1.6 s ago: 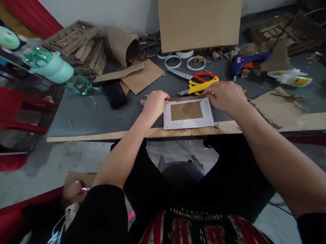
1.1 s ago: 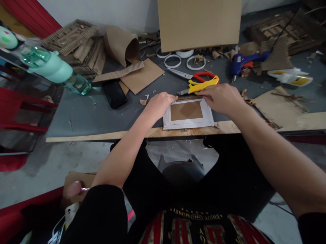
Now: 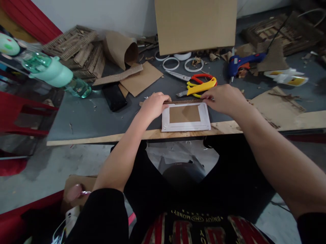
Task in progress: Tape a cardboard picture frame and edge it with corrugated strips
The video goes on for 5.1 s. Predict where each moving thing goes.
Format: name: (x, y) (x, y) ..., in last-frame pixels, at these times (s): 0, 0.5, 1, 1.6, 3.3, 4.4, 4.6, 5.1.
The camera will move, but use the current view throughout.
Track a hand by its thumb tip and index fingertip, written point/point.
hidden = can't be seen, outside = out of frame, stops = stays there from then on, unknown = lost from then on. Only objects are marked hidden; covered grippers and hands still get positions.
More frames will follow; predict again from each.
white-bordered cardboard picture frame: (185, 116) (184, 118) (184, 118) (186, 116) (180, 124) (181, 119) (186, 123) (186, 122)
yellow utility knife: (199, 88) (197, 88) (168, 81) (153, 94) stops
scissors with red and yellow handles: (191, 80) (191, 80) (191, 80) (191, 79) (196, 88) stops
left hand: (165, 105)/(170, 104) (163, 99)/(165, 97) (173, 87)/(174, 88) (181, 131)/(184, 96) (175, 107)/(170, 114) (174, 101)/(171, 104) (178, 105)/(175, 108) (180, 104)/(176, 107)
right hand: (206, 99)/(200, 99) (204, 90)/(199, 82) (175, 109)/(166, 92) (202, 86)/(199, 81) (195, 98)/(188, 100) (197, 92)/(195, 96) (194, 95)/(200, 104) (195, 101)/(192, 102)

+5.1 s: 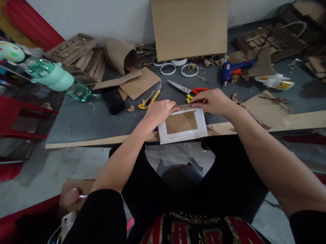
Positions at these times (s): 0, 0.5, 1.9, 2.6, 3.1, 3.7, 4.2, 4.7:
white-bordered cardboard picture frame: (182, 124) (182, 120) (178, 119) (178, 118) (179, 119) (176, 123) (167, 121) (170, 94)
narrow corrugated cardboard strip: (183, 106) (181, 106) (177, 105) (178, 105) (188, 103) (180, 107) (180, 97) (172, 70)
left hand: (177, 107)/(173, 110) (172, 107)/(173, 106) (160, 107)/(162, 108) (161, 105)/(161, 98) (172, 137)/(181, 101) (168, 128)/(170, 111) (163, 111)/(164, 109) (159, 82)/(162, 96)
right hand: (190, 104)/(189, 105) (191, 100)/(185, 103) (195, 100)/(188, 100) (196, 100)/(191, 101) (201, 94)/(198, 95) (199, 99)/(197, 98) (198, 103)/(198, 99) unknown

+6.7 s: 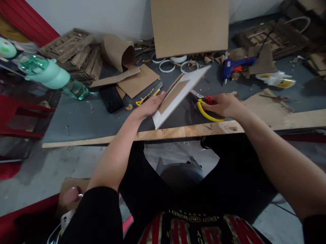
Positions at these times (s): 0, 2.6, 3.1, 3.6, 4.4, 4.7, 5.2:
white-bordered cardboard picture frame: (176, 96) (165, 108) (165, 107) (165, 108) (170, 116) stops
narrow corrugated cardboard strip: (172, 85) (165, 94) (165, 94) (165, 94) (172, 101) stops
scissors with red and yellow handles: (205, 102) (197, 88) stops
right hand: (200, 105)/(214, 108) (177, 119)/(174, 112) (178, 119)/(174, 112) (179, 121)/(174, 113) (183, 114)/(182, 111) (185, 103)/(179, 97) (185, 99)/(181, 102)

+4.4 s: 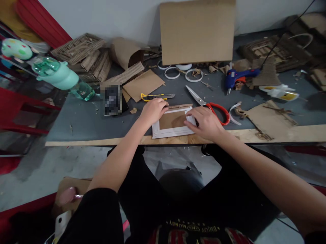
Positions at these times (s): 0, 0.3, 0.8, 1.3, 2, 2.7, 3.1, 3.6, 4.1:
left hand: (166, 108)/(168, 106) (168, 108)/(170, 110) (165, 105)/(169, 104) (164, 105)/(167, 107) (163, 106)/(165, 106) (158, 106)/(161, 107) stops
right hand: (186, 120)/(185, 117) (189, 110)/(183, 104) (189, 106)/(184, 108) (197, 105)/(188, 105) (196, 105)/(188, 104) (197, 105)/(189, 104) (197, 105)/(189, 105) (196, 105)/(187, 106) (196, 105)/(189, 104)

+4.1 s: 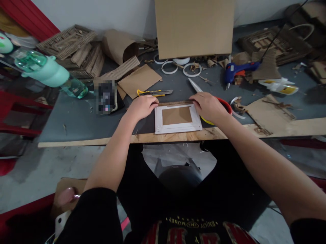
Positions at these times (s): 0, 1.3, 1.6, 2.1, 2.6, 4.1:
left hand: (155, 104)/(157, 105) (160, 102)/(162, 104) (159, 102)/(163, 103) (156, 100)/(162, 100) (156, 101)/(159, 101) (167, 104)/(168, 100)
right hand: (194, 102)/(187, 100) (190, 99)/(184, 102) (192, 98)/(187, 101) (196, 98)/(192, 100) (195, 97)/(192, 101) (182, 113)/(176, 100)

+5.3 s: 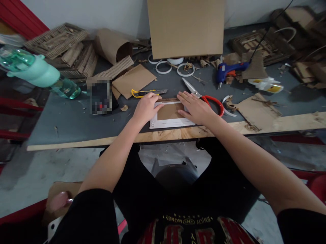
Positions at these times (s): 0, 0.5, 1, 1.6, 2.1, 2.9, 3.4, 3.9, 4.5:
left hand: (161, 105)/(161, 99) (152, 106)/(153, 100) (150, 98)/(152, 98) (152, 107)/(149, 96) (153, 113)/(152, 101) (121, 93)/(124, 81) (91, 104)/(89, 100) (82, 97)/(78, 86) (150, 107)/(151, 99)
right hand: (178, 109)/(175, 94) (184, 105)/(183, 93) (191, 100)/(185, 98) (191, 108)/(190, 102) (187, 105)/(188, 96) (191, 103)/(192, 84) (192, 104)/(192, 84) (193, 104)/(192, 84) (189, 103)/(185, 96)

